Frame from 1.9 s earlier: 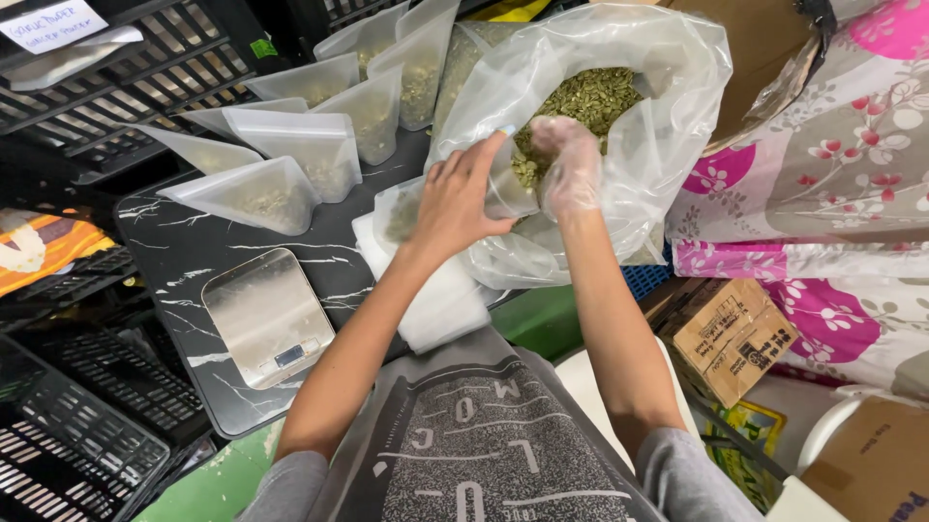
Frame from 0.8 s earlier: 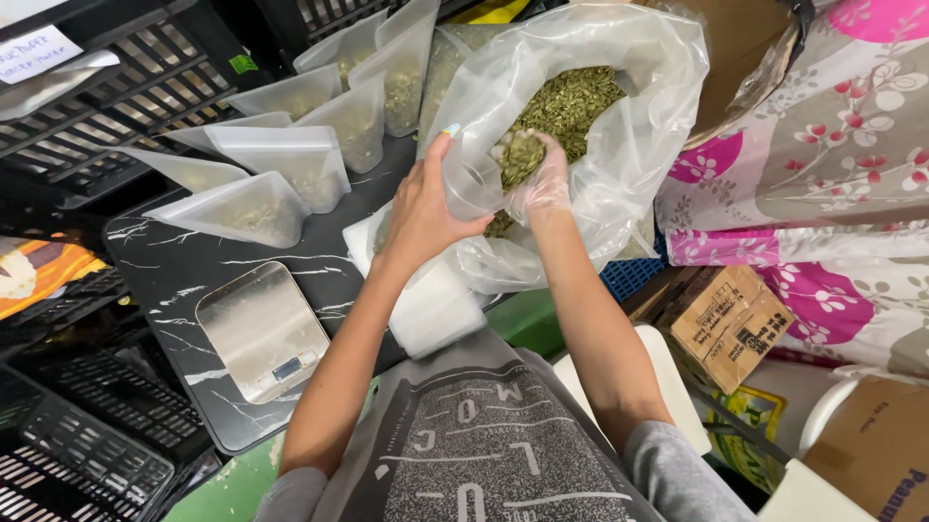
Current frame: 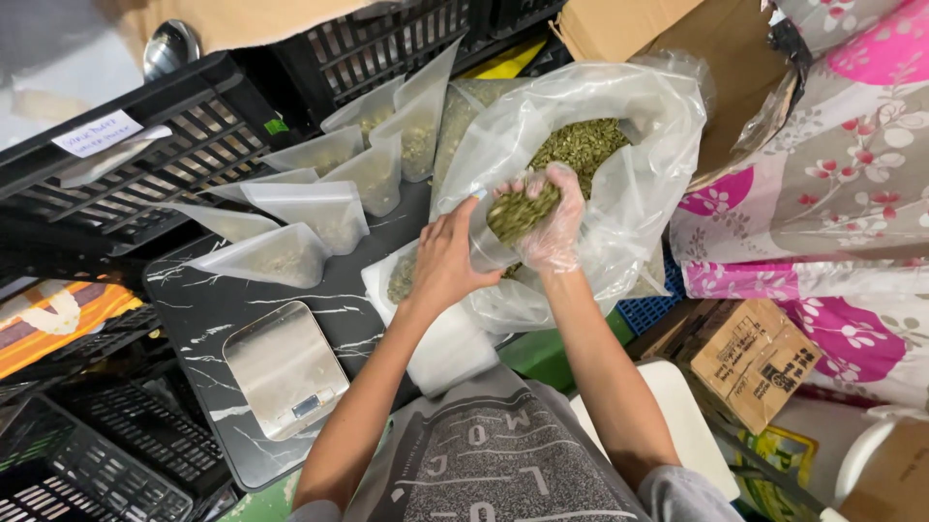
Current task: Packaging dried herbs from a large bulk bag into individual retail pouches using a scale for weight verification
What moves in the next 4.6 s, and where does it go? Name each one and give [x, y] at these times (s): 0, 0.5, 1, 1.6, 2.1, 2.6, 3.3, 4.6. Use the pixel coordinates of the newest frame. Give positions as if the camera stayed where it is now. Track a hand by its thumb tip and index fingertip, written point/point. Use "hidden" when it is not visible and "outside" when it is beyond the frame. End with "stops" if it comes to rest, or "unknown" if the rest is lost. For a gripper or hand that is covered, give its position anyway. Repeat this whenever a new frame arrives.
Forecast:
translucent stand-up pouch: [453, 252] [446, 256] [428, 251] [451, 238] [348, 286] [235, 382] stops
left hand: [498, 273]/[475, 197] [494, 274]/[462, 197] [467, 273]/[398, 204] [480, 266]/[422, 181] [379, 306]/[279, 234] [298, 380]/[160, 378] [186, 439]/[201, 438] [443, 302]/[442, 296]
right hand: [553, 163]/[537, 193] [557, 173]/[555, 185] [459, 236]/[469, 241] [525, 187]/[518, 183] [517, 178]/[513, 182] [240, 296]/[257, 291] [267, 275]/[297, 296] [520, 207]/[515, 204]

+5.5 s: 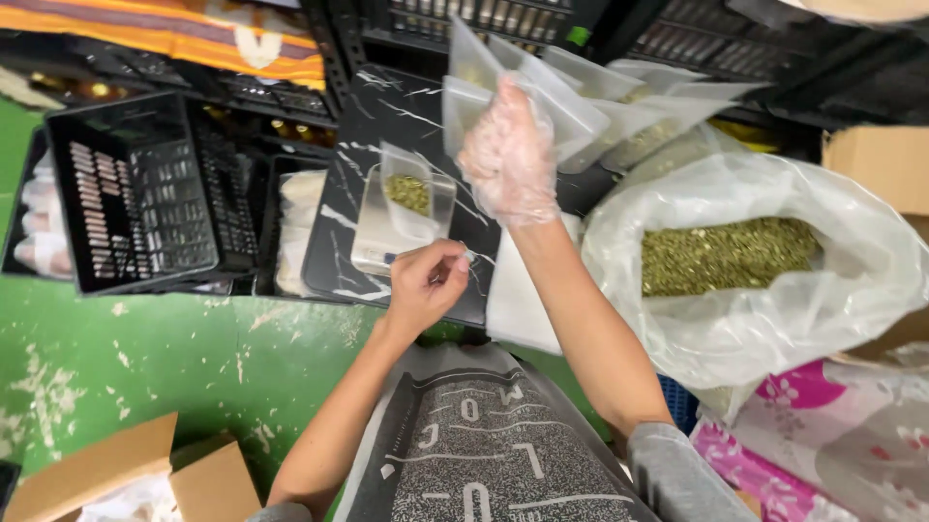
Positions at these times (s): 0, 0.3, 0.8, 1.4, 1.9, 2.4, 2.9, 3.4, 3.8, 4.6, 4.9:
left hand: [465, 259]/[463, 261] [396, 247]/[396, 253] [363, 238]/[369, 246] [356, 239]/[362, 250] [362, 237]/[370, 248] [362, 235]/[369, 248] [357, 235]/[365, 249] [359, 233]/[368, 245] [358, 232]/[367, 246] [355, 232]/[365, 246] [409, 234]/[415, 248]
right hand: [510, 84]/[515, 134] [430, 69]/[436, 122] [424, 63]/[425, 121] [440, 63]/[409, 109] [449, 69]/[415, 111] [434, 104]/[411, 122] [435, 103]/[415, 113] [433, 124]/[391, 93] [453, 155]/[383, 93] [430, 121]/[404, 117] [543, 115]/[518, 120]

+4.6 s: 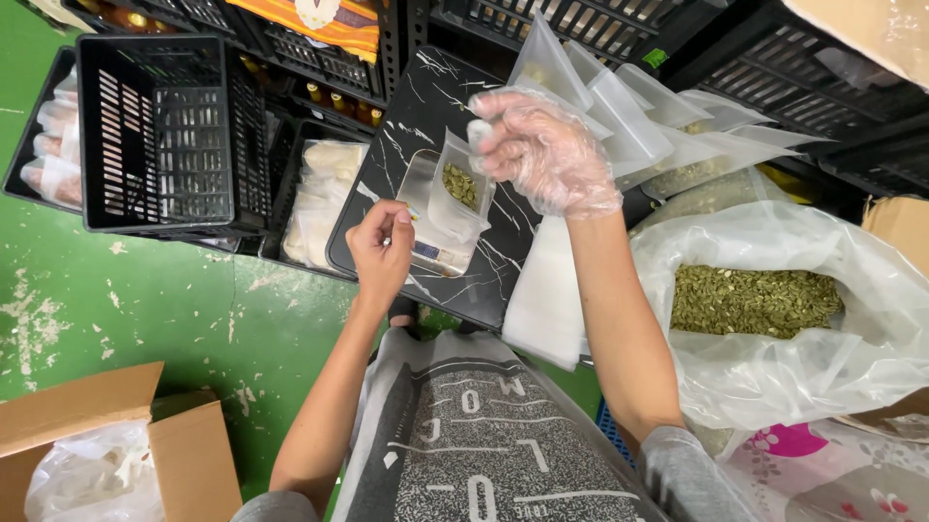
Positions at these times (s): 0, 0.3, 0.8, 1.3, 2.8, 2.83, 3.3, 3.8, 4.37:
left hand: [402, 214]/[408, 229] [462, 226]/[462, 241] [618, 277]/[608, 287] [621, 280]/[613, 290] [486, 227]/[491, 243] [471, 218]/[478, 234] [386, 195]/[403, 207] [375, 195]/[394, 207] [370, 199]/[388, 214]
right hand: [507, 116]/[479, 106] [616, 129]/[588, 129] [646, 282]/[643, 285] [666, 275]/[656, 277] [621, 100]/[615, 154] [602, 90]/[597, 141] [514, 76]/[490, 157] [518, 76]/[527, 120] [522, 72]/[526, 119]

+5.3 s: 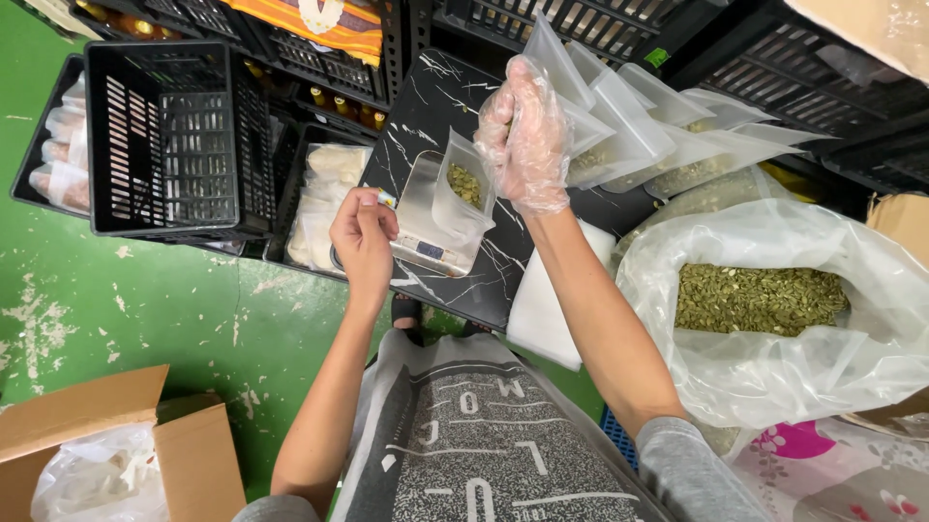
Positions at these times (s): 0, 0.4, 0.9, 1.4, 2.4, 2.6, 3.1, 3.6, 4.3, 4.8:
left hand: [367, 194]/[385, 209] [388, 202]/[405, 218] [659, 283]/[654, 301] [688, 295]/[687, 314] [649, 276]/[648, 298] [647, 276]/[647, 297] [636, 274]/[638, 294] [629, 271]/[631, 290] [503, 232]/[510, 249] [383, 209]/[401, 227]
right hand: [519, 64]/[514, 111] [602, 82]/[594, 125] [792, 242]/[796, 281] [811, 299]/[805, 307] [819, 303]/[821, 282] [799, 296]/[797, 283] [799, 295]/[804, 269] [812, 297]/[804, 297] [622, 93]/[620, 147] [520, 53]/[512, 114]

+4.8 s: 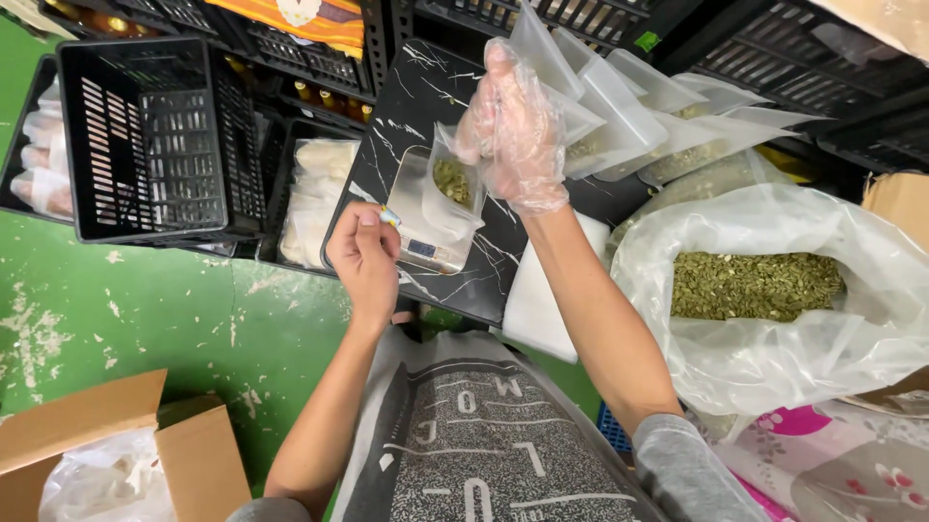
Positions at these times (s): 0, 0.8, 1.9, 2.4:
left hand: [367, 213]/[386, 231] [347, 207]/[369, 223] stops
right hand: [498, 50]/[493, 113] [541, 49]/[537, 114] [528, 46]/[526, 111] [525, 43]/[527, 113]

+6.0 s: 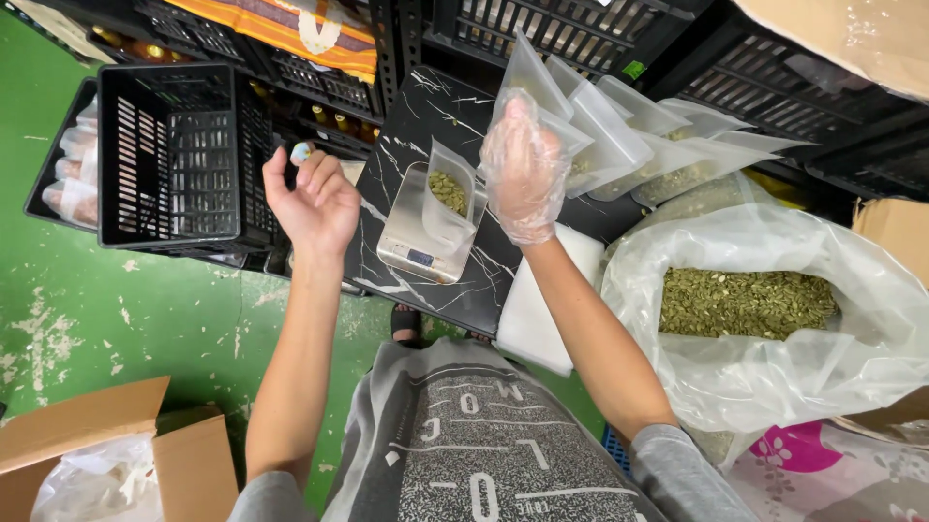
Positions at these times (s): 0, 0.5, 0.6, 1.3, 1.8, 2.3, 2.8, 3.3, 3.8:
left hand: [281, 153]/[297, 163] [283, 184]/[297, 201] [285, 184]/[299, 203] [284, 192]/[297, 211] [289, 197]/[299, 217] [292, 200]/[300, 214] [292, 199]/[299, 212] [322, 190]/[325, 197] [327, 182]/[333, 194]
right hand: [539, 135]/[522, 110] [508, 104]/[508, 132] [499, 114]/[497, 123] [520, 88]/[514, 139] [506, 100]/[510, 134] [517, 92]/[481, 131] [529, 97]/[460, 109] [479, 118]/[444, 99] [498, 99]/[504, 134]

